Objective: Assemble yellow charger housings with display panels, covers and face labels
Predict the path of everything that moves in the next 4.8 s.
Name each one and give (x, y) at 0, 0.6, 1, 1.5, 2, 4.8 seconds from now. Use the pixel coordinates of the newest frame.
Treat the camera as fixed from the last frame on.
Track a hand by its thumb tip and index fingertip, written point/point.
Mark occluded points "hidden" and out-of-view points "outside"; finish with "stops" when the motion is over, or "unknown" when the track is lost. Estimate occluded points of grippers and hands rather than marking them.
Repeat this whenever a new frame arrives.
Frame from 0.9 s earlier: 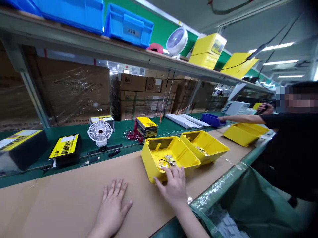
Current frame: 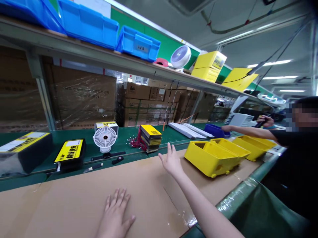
yellow display panel with QR code: (151, 130) (151, 130) (150, 129) (148, 130) (149, 129) outside
left hand: (132, 214)/(130, 194) (133, 209)/(130, 192) (132, 209)/(130, 192) (132, 210)/(130, 192) (132, 211)/(130, 192) (97, 213)/(113, 208)
right hand: (161, 153)/(169, 143) (146, 136)/(149, 132) (147, 136)/(149, 133) (147, 138)/(148, 135) (146, 137)/(148, 135) outside/(139, 211)

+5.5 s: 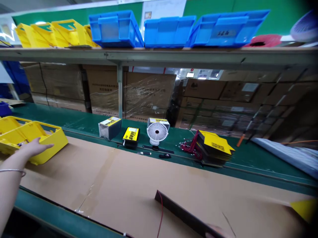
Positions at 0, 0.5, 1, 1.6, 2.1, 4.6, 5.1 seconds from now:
yellow charger housing: (91, 164) (112, 177) (164, 209) (172, 209) (174, 214) (187, 181) (179, 180)
yellow display panel with QR code: (189, 190) (204, 180) (175, 162) (169, 164) (165, 166) (172, 172) (168, 173)

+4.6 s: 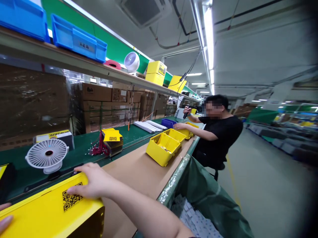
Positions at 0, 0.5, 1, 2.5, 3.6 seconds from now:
yellow charger housing: (55, 213) (54, 214) outside outside outside
yellow display panel with QR code: (47, 208) (47, 211) (36, 231) (43, 226) outside
right hand: (67, 195)/(74, 172) (71, 188)/(72, 177) (73, 183)/(73, 183) (80, 183)/(78, 183) outside

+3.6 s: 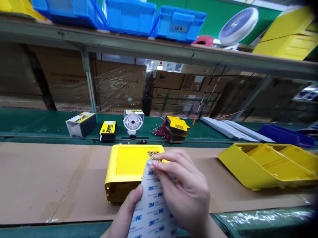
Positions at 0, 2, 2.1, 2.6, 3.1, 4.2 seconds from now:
printed face label with window: (152, 205) (127, 174) (130, 176) (142, 186) (145, 185) (141, 183)
left hand: (140, 183)/(172, 194) (101, 147)/(136, 140) (104, 149)/(137, 141) (139, 171)/(137, 155) (146, 175)/(143, 156) (142, 170)/(141, 157)
right hand: (159, 171)/(154, 170) (220, 174)/(217, 165) (188, 178)/(185, 161) (153, 206)/(160, 171) (156, 208)/(163, 169) (154, 209)/(161, 171)

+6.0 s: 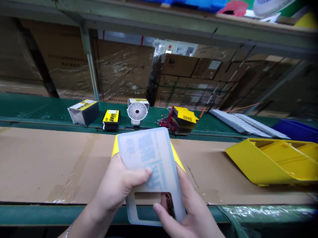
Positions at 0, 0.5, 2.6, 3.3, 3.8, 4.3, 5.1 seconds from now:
printed face label with window: (151, 177) (151, 177) hidden (154, 180) (151, 179) (149, 178) (143, 169)

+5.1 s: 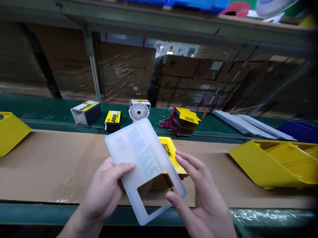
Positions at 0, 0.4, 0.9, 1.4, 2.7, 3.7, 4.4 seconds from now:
printed face label with window: (145, 170) (148, 172) (147, 172) (147, 172) (137, 156) (147, 150) (149, 153)
left hand: (133, 157)/(129, 145) (145, 162)/(141, 146) (144, 160)/(140, 143) (147, 161)/(145, 150) (132, 155)/(125, 136) (146, 169)/(146, 141) (147, 169)/(146, 139)
right hand: (171, 189)/(178, 159) (163, 187)/(170, 154) (163, 191)/(173, 161) (162, 188)/(171, 157) (177, 191)/(188, 149) (176, 163)/(173, 146) (179, 167)/(176, 149)

